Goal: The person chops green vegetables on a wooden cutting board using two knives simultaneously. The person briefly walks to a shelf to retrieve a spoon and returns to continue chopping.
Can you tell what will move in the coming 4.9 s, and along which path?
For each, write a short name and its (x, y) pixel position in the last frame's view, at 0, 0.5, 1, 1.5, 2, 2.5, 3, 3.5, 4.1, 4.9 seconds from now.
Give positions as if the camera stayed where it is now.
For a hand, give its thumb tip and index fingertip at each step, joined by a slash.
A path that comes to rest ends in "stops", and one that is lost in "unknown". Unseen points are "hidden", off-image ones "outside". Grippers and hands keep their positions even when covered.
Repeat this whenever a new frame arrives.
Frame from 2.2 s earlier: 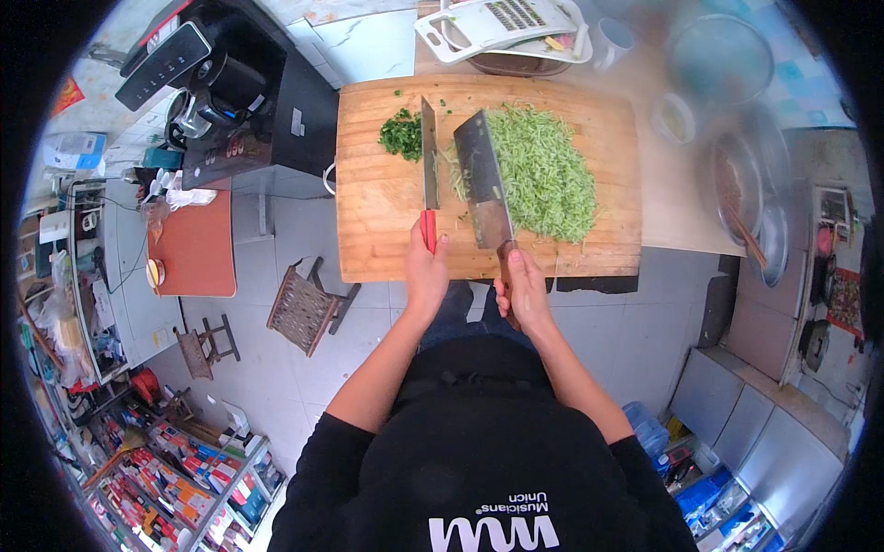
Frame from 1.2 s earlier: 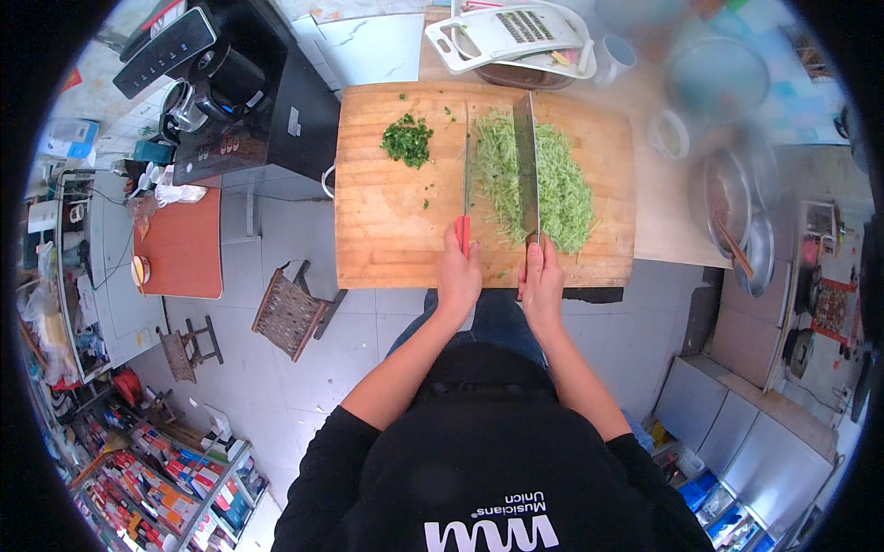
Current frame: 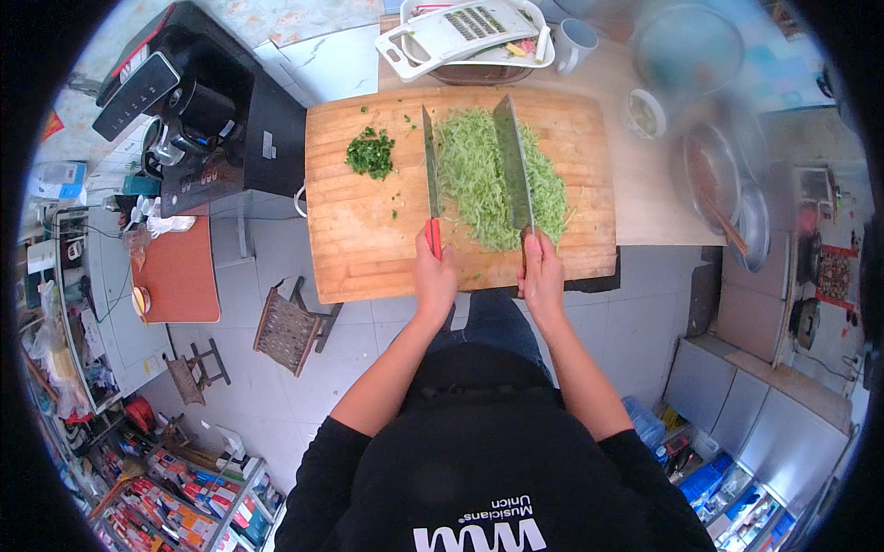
wooden-handled cleaver: (517, 179) (522, 181) (568, 209) (531, 174) (503, 175) (495, 172) (513, 156) (533, 145) (518, 229) (500, 158)
left hand: (446, 245)/(429, 220) (447, 246)/(431, 222) (447, 246)/(429, 223) (446, 245)/(429, 222) (454, 246)/(435, 224) (454, 248)/(437, 234) (463, 244)/(446, 232) (458, 243)/(443, 234) (431, 248)/(422, 234) (464, 250)/(447, 237)
right hand: (529, 233)/(521, 229) (532, 238)/(524, 238) (561, 258)/(558, 255) (537, 235)/(528, 233) (527, 228)/(521, 223) (539, 213)/(530, 215) (558, 195)/(551, 201) (576, 191)/(567, 195) (582, 232)/(572, 218) (549, 195)/(540, 192)

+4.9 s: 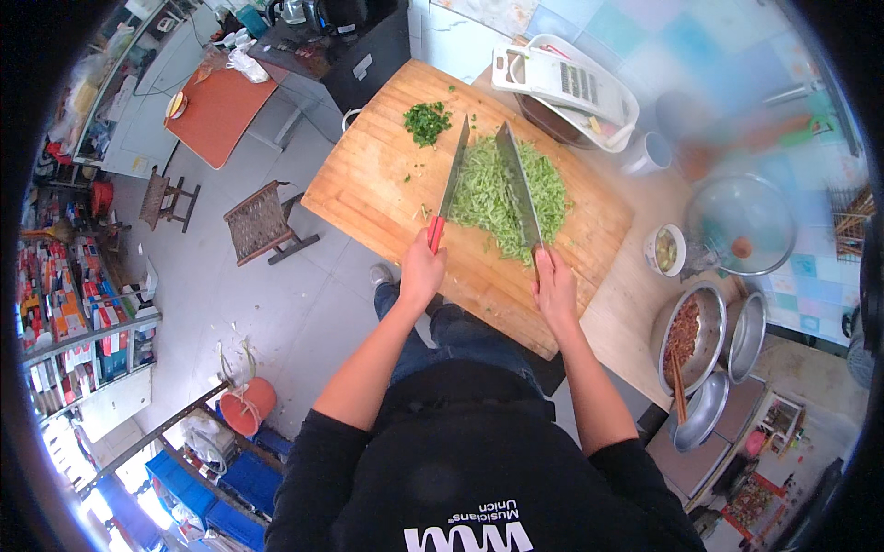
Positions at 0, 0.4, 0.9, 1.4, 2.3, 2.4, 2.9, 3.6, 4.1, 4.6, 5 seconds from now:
wooden-handled cleaver: (522, 197) (533, 204) (546, 211) (551, 220) (533, 212) (525, 211) (499, 196) (516, 197) (534, 198) (551, 205) (556, 223)
right hand: (539, 252)/(535, 248) (546, 257)/(539, 257) (557, 263)/(547, 269) (561, 273)/(553, 274) (543, 267)/(535, 267) (536, 264)/(531, 263) (510, 255)/(501, 255) (525, 253)/(519, 252) (543, 253)/(534, 255) (559, 264)/(548, 267) (562, 277)/(554, 277)

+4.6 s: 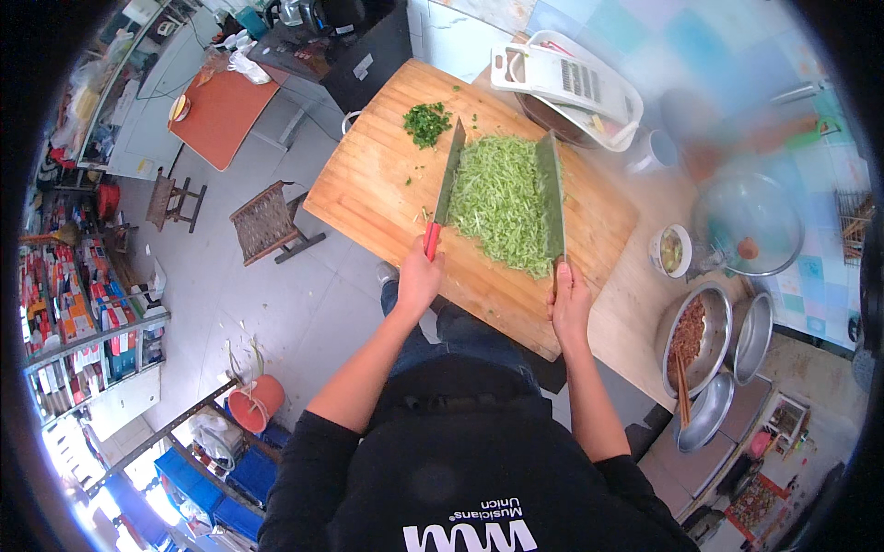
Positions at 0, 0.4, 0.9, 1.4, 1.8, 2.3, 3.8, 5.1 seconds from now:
red-handled kitchen knife: (447, 186) (446, 186) (403, 187) (426, 199) (431, 189) (437, 180) stops
wooden-handled cleaver: (554, 206) (559, 223) (460, 241) (490, 217) (509, 216) (533, 215) (473, 187) (491, 200)
left hand: (440, 253)/(433, 237) (442, 250)/(434, 237) (386, 261)/(381, 242) (399, 263)/(395, 243) (409, 247)/(405, 234) (405, 244)/(408, 223) stops
right hand: (562, 265)/(551, 268) (564, 278)/(556, 278) (476, 305)/(472, 305) (489, 279)/(494, 276) (491, 270)/(487, 272) (500, 266)/(494, 270) (462, 247)/(456, 248) (477, 257)/(471, 259)

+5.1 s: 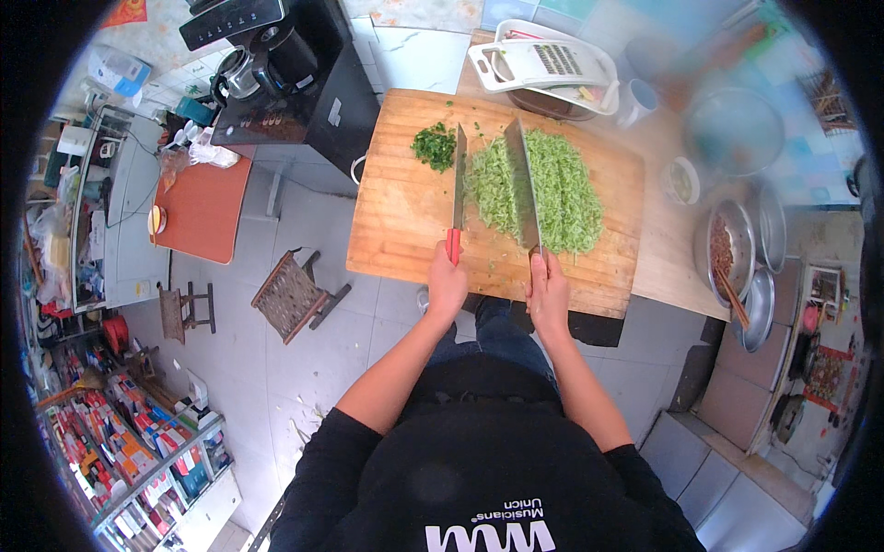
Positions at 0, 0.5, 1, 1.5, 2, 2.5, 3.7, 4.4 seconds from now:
wooden-handled cleaver: (524, 197) (536, 201) (552, 205) (563, 209) (578, 218) (588, 221) (575, 198) (584, 209)
right hand: (533, 253)/(525, 257) (547, 257)/(541, 258) (561, 262)/(554, 263) (573, 258)/(564, 261) (584, 265)/(575, 269) (591, 269)/(582, 270) (574, 252)/(567, 260) (595, 272)/(585, 273)

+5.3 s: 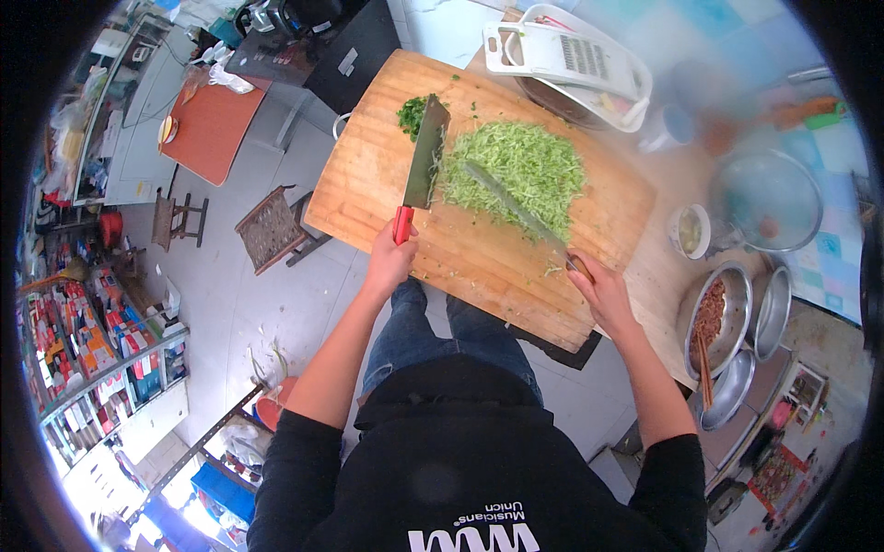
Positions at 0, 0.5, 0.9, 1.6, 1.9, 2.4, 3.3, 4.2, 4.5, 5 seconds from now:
wooden-handled cleaver: (525, 215) (528, 197) (558, 207) (572, 225) (563, 236) (486, 245) (533, 210) (547, 213) (556, 220) (576, 238)
pile of shredded light-green vegetable: (514, 175) (506, 174) (506, 174) (512, 181) (497, 181) (513, 179) stops
left hand: (415, 246)/(411, 231) (415, 248)/(415, 237) (415, 241)/(415, 233) (414, 239)/(411, 230) (401, 237)/(401, 227) (394, 234)/(395, 222) (415, 241)/(415, 230) stops
right hand: (567, 271)/(570, 251) (529, 259)/(526, 260) (541, 268)/(534, 266) (559, 284)/(549, 285) (563, 301)/(550, 305) (520, 291)/(525, 278) (522, 271)/(519, 267) (540, 273)/(528, 278) (545, 280)/(538, 280) (557, 290)/(557, 290)

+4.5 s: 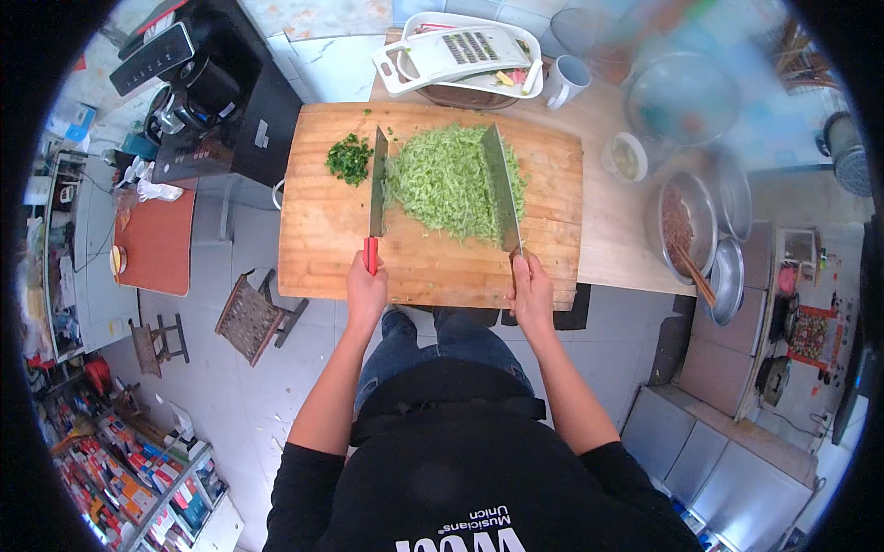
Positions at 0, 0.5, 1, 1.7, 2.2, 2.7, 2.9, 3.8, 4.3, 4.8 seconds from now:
red-handled kitchen knife: (377, 197) (380, 196) (378, 198) (382, 196) (369, 201) (375, 206) (389, 200) stops
wooden-handled cleaver: (503, 200) (528, 209) (499, 194) (463, 198) (429, 208) (433, 208) (469, 207) (484, 190) (498, 193) (502, 195)
left hand: (378, 269)/(377, 262) (381, 269)/(379, 261) (378, 270)/(377, 263) (386, 266)/(383, 259) (381, 269)/(376, 269) (379, 276)/(375, 273) (389, 269)/(386, 267) (400, 265)/(396, 260) stops
right hand: (516, 257)/(510, 260) (530, 261)/(530, 262) (508, 256)/(500, 261) (481, 249)/(476, 252) (454, 268)/(445, 278) (449, 266)/(461, 255) (473, 268)/(473, 265) (495, 252)/(490, 254) (510, 255)/(503, 262) (515, 259)/(505, 259)

